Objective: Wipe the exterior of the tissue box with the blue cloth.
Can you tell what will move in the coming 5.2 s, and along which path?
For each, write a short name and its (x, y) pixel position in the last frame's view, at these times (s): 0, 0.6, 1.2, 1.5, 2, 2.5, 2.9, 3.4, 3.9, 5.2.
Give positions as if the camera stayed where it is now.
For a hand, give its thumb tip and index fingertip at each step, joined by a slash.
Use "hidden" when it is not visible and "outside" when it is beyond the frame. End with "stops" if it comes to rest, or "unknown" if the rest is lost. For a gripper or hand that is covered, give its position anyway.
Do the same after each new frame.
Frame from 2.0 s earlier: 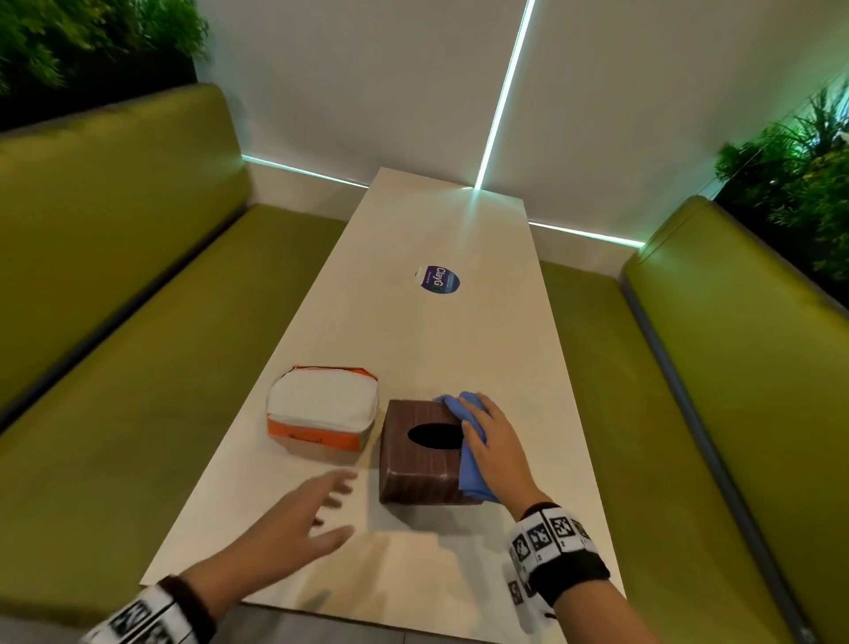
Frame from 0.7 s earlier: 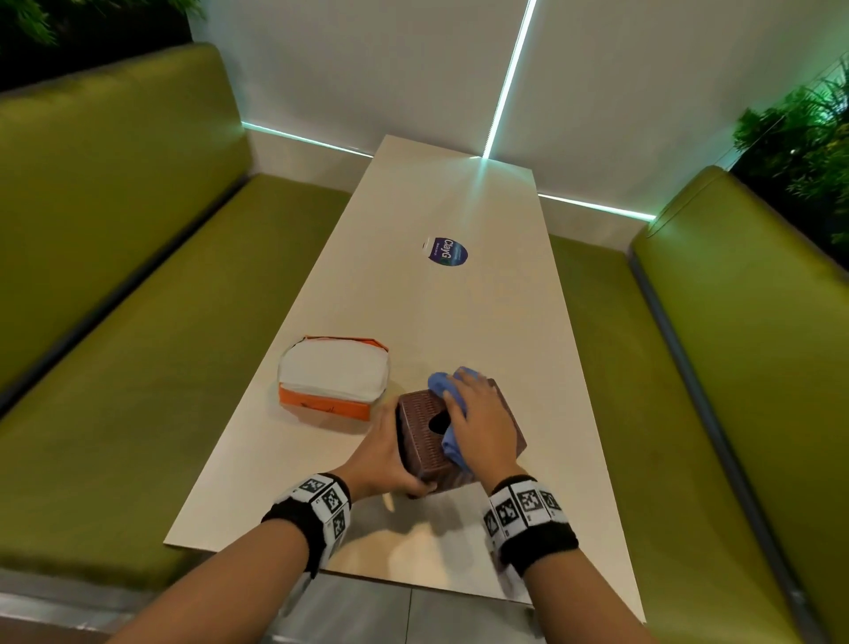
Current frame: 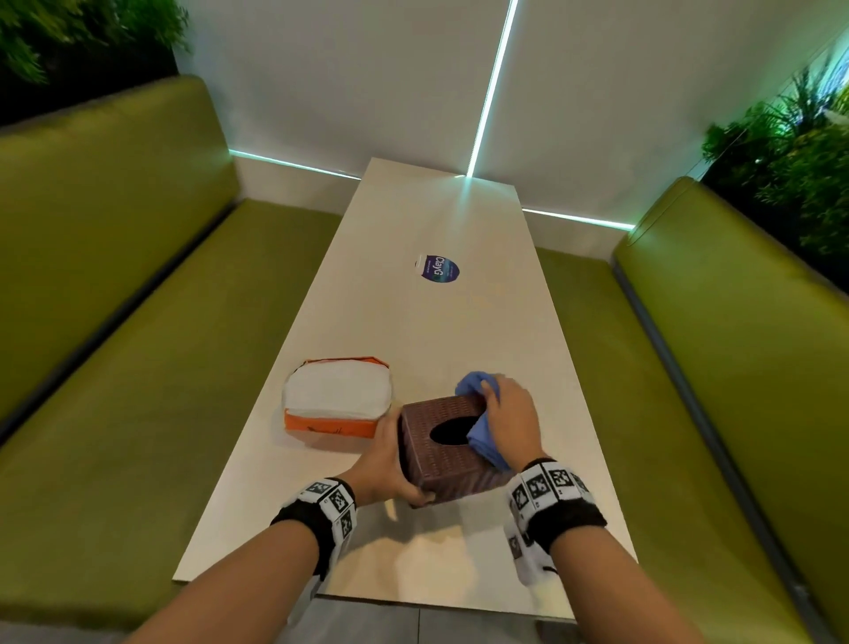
brown woven tissue box: (454, 447) (470, 434) (461, 429) (473, 425) (466, 432) (478, 423) (464, 429) (475, 424) (463, 431) (485, 409)
blue cloth: (479, 414) (418, 406) (449, 382) (456, 402) (478, 379) (432, 391) (508, 409) (430, 404) (483, 373) (546, 459)
left hand: (436, 496)/(411, 409) (442, 468)/(433, 406) (451, 479)/(412, 401) (451, 460)/(422, 428) (454, 480)/(407, 397) (463, 476)/(426, 401) (455, 482)/(416, 400) (430, 459)/(433, 430) (452, 484)/(412, 399) (465, 410)/(455, 408)
right hand: (489, 379)/(480, 389) (406, 440)/(402, 425) (448, 395)/(442, 379) (440, 436)/(441, 420) (454, 400)/(449, 383) (419, 428)/(418, 409) (517, 380)/(510, 388) (408, 430)/(405, 426) (477, 363)/(475, 368) (552, 394)/(532, 390)

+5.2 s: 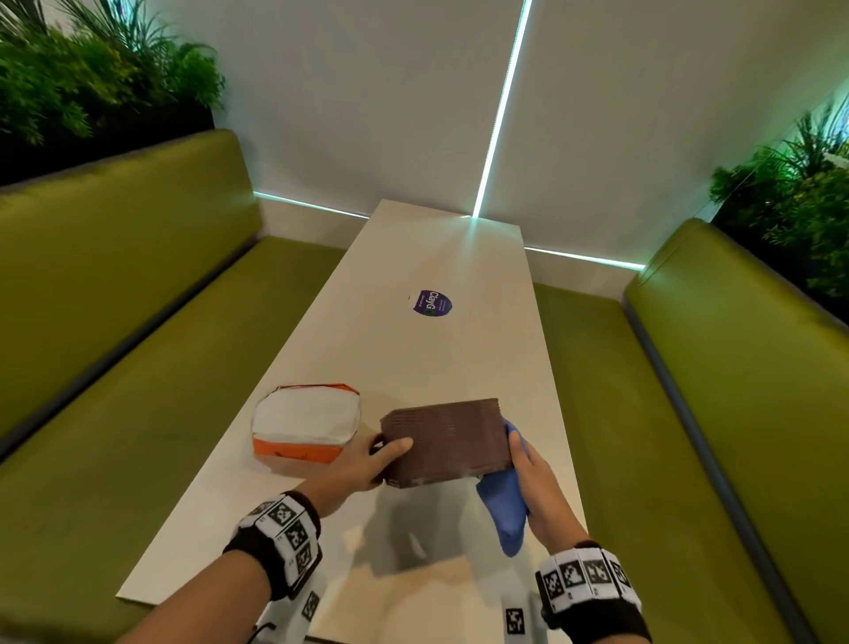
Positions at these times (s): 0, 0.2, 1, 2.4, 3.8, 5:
brown woven tissue box: (446, 442) (438, 443) (428, 460) (426, 461) (432, 460) (426, 464)
blue cloth: (504, 498) (502, 503) (521, 446) (446, 414) (399, 422) (470, 421)
left hand: (417, 441)/(414, 439) (416, 497)/(394, 418) (401, 505)/(388, 431) (400, 506)/(385, 433) (397, 502)/(382, 439) (404, 512)/(388, 441)
right hand: (511, 430)/(495, 425) (501, 428)/(484, 425) (522, 383)/(521, 398) (450, 423)/(433, 412) (404, 433)/(395, 418) (469, 414)/(464, 420)

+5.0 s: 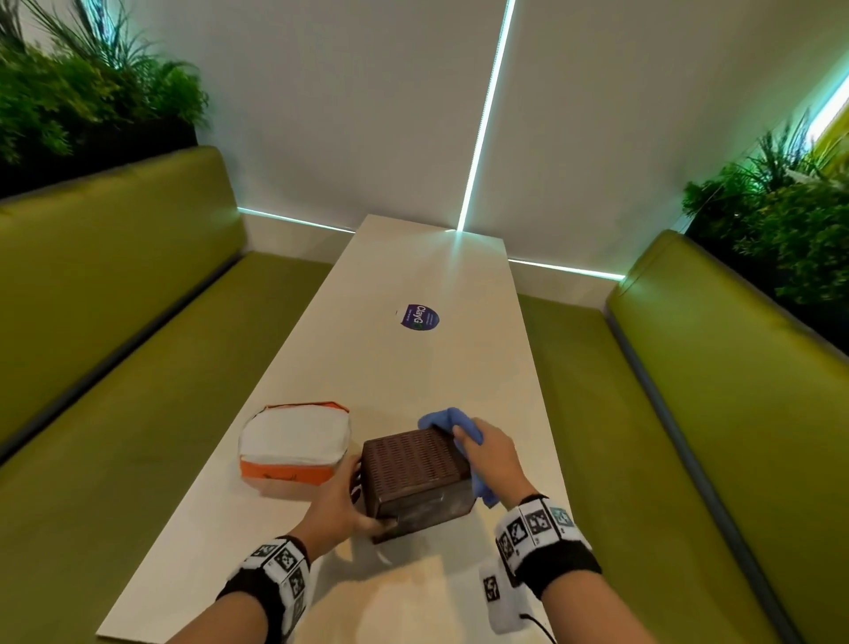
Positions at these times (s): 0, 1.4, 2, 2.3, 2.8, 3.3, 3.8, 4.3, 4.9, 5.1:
brown woven tissue box: (418, 481) (433, 481) (425, 475) (422, 481) (414, 475) (404, 482) (412, 476) (406, 478) (387, 462) (399, 449)
blue cloth: (460, 436) (490, 434) (435, 407) (434, 413) (426, 409) (412, 410) (450, 422) (409, 391) (459, 421) (439, 381)
left hand: (397, 531)/(379, 459) (375, 503)/(354, 406) (431, 468)/(413, 404) (430, 467)/(415, 405) (427, 468)/(407, 405) (425, 472)/(411, 414) (427, 472)/(398, 402) (410, 472)/(388, 397) (375, 466)/(356, 390) (380, 450)/(366, 382)
right hand: (460, 429)/(454, 435) (474, 483)/(448, 377) (417, 409)/(403, 378) (400, 423)/(387, 397) (414, 418)/(400, 405) (422, 425)/(410, 418) (433, 408)/(418, 408) (407, 410)/(392, 400) (437, 397)/(427, 369) (437, 371)/(433, 342)

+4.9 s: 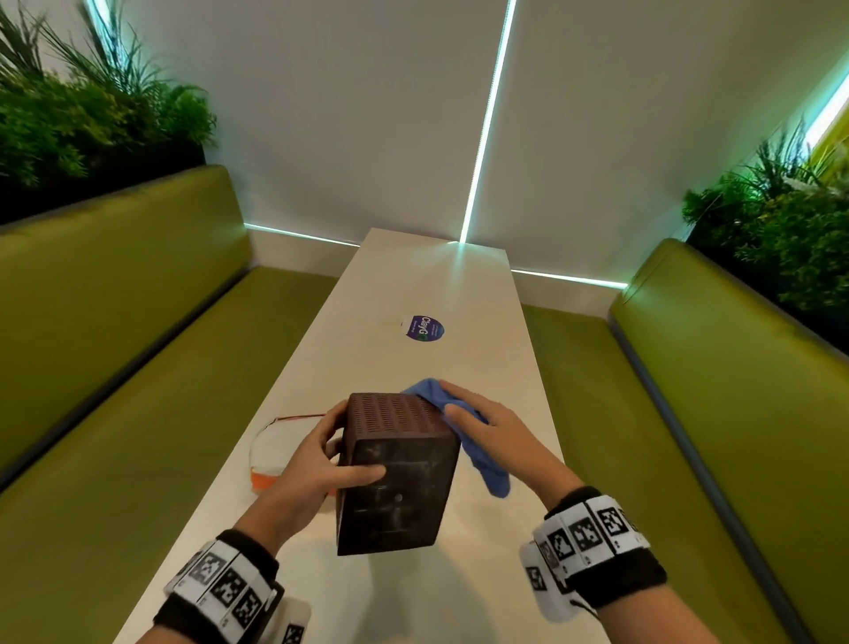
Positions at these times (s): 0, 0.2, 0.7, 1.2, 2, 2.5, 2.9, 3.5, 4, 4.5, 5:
brown woven tissue box: (397, 471) (408, 458) (385, 456) (374, 451) (416, 447) (439, 450) (421, 444) (422, 454) (409, 449) (380, 439) (429, 440)
blue cloth: (467, 430) (447, 390) (446, 412) (447, 442) (491, 441) (498, 412) (454, 389) (423, 383) (441, 386) (499, 443) (499, 521)
left hand: (385, 474)/(366, 400) (390, 459)/(375, 393) (364, 441)/(366, 400) (351, 440)/(362, 403) (376, 461)/(366, 390) (414, 471)/(401, 383) (418, 467)/(377, 388) (414, 479)/(379, 397) (395, 482)/(359, 395) (357, 470)/(331, 402) (368, 486)/(350, 384)
right hand: (445, 407)/(435, 379) (444, 381)/(440, 352) (443, 416)/(432, 383) (433, 444)/(435, 395) (455, 471)/(463, 372) (472, 402)/(458, 371) (447, 380)/(437, 372) (391, 403)/(389, 387) (435, 380)/(426, 381) (501, 390)/(484, 387) (451, 470)/(441, 432)

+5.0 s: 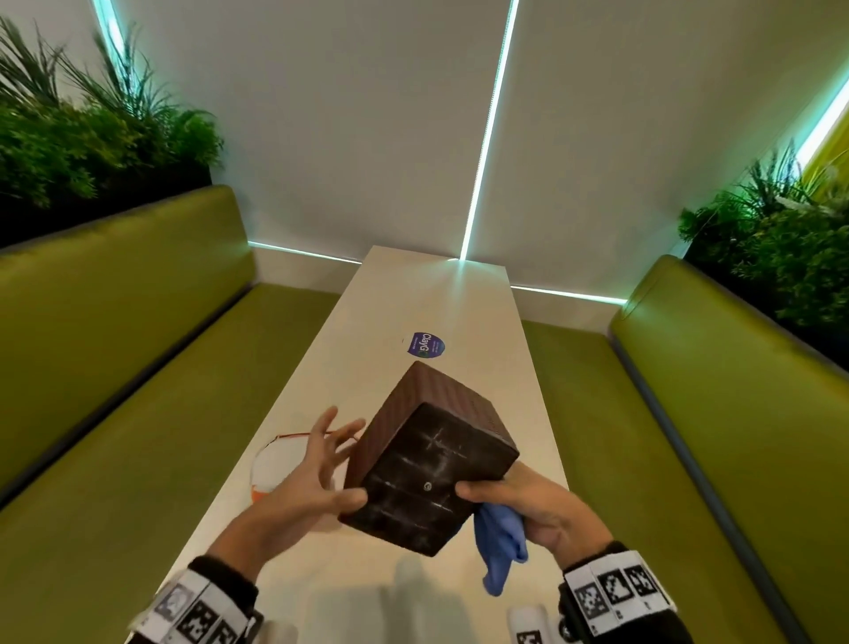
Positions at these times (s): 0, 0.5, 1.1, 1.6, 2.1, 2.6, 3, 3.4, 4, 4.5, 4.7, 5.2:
brown woven tissue box: (430, 459) (419, 476) (412, 480) (409, 485) (412, 480) (400, 483) (406, 491) (382, 437) (422, 438) (431, 512) (413, 517) (415, 516)
blue cloth: (500, 542) (488, 402) (426, 384) (463, 431) (443, 406) (462, 415) (464, 442) (454, 464) (468, 507) (493, 567) (476, 562) (485, 554)
left hand: (369, 507)/(352, 403) (424, 489)/(397, 415) (426, 480)/(394, 410) (415, 497)/(386, 418) (424, 493)/(389, 419) (381, 476)/(377, 423) (380, 486)/(391, 452) (350, 422)/(356, 422) (402, 441)/(406, 436) (400, 580)/(364, 472) (391, 585)/(369, 470) (388, 582)/(364, 467)
right hand: (452, 490)/(442, 451) (450, 373)/(464, 335) (385, 412)/(368, 400) (450, 426)/(433, 402) (419, 401)/(419, 398) (461, 392)/(438, 396) (463, 430)/(446, 431) (454, 468)/(456, 428) (453, 473)/(489, 440) (476, 525)/(468, 507) (458, 524)/(454, 506) (466, 513)/(466, 525)

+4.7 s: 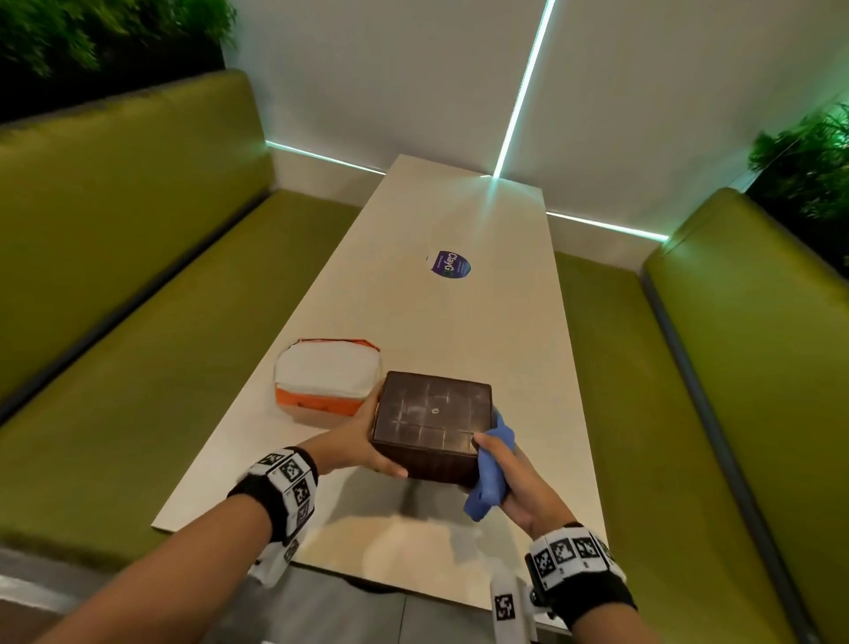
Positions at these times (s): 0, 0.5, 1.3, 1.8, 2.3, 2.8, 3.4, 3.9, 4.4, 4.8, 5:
brown woven tissue box: (432, 425) (433, 425) (446, 427) (452, 436) (451, 435) (449, 435) (447, 434) stops
blue cloth: (491, 470) (500, 464) (387, 397) (398, 401) (399, 410) (415, 403) (434, 404) (406, 405) (405, 409) (441, 412) (421, 393)
left hand: (408, 481)/(390, 379) (405, 479)/(385, 375) (401, 455)/(398, 421) (404, 461)/(391, 408) (421, 470)/(411, 393) (415, 482)/(394, 391) (411, 480)/(389, 388) (407, 482)/(389, 397) (412, 486)/(390, 398) (411, 486)/(384, 389) (406, 485)/(383, 391)
right hand: (477, 436)/(473, 419) (485, 426)/(482, 437) (374, 428)/(378, 398) (375, 437)/(390, 401) (373, 449)/(389, 409) (408, 450)/(412, 406) (393, 432)/(413, 410) (371, 452)/(392, 406) (367, 472)/(384, 434) (405, 443)/(420, 402) (397, 417)/(404, 382)

